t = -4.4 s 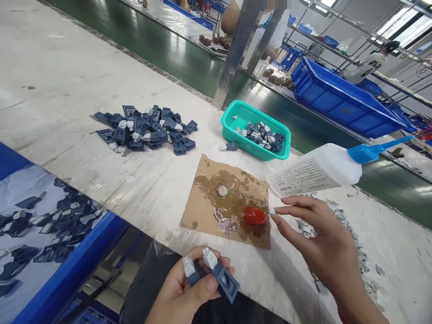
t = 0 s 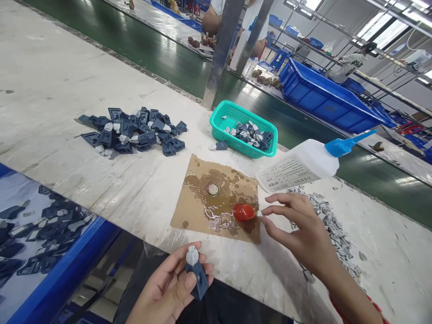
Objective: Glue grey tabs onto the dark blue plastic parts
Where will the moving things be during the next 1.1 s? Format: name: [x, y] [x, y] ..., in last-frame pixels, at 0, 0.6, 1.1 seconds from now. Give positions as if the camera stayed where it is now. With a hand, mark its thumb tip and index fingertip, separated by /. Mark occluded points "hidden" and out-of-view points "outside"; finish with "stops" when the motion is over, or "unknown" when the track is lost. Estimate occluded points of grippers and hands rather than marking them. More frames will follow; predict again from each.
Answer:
dark blue plastic parts with grey tips: hidden [196, 273] [212, 260]
small grey tab: [259, 213] [262, 206] [242, 245]
right hand: [265, 217]/[264, 217] [262, 209]/[261, 207] [249, 242]/[247, 240]

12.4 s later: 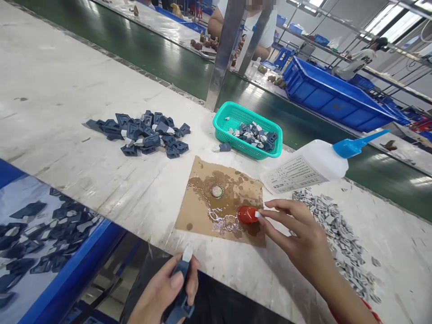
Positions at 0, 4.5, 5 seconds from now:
small grey tab: hidden [284, 241] [257, 211]
right hand: [265, 217]/[260, 214] [288, 249]/[286, 243] [263, 214]/[259, 210]

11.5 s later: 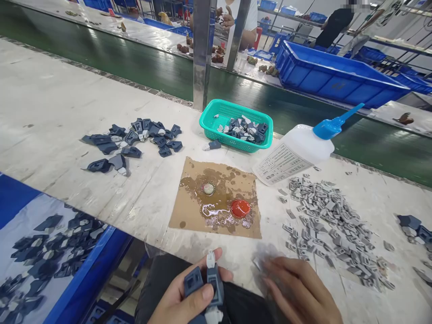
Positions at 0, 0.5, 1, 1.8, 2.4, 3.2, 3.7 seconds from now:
handful of dark blue plastic parts: [205, 288] [202, 288] [190, 292] [188, 289] [196, 272] [213, 269] [208, 270]
small grey tab: hidden [253, 260] [247, 204] [248, 203] [222, 262] hidden hidden
left hand: [217, 285]/[219, 254] [211, 281]/[214, 255] [200, 281]/[204, 262] [198, 277]/[203, 259] [209, 261]/[208, 252] unknown
right hand: [274, 280]/[267, 266] [263, 265]/[259, 260] [251, 207]/[250, 205] [253, 207]/[251, 203] [227, 268]/[223, 261] [227, 279]/[221, 268] [234, 275]/[219, 258]

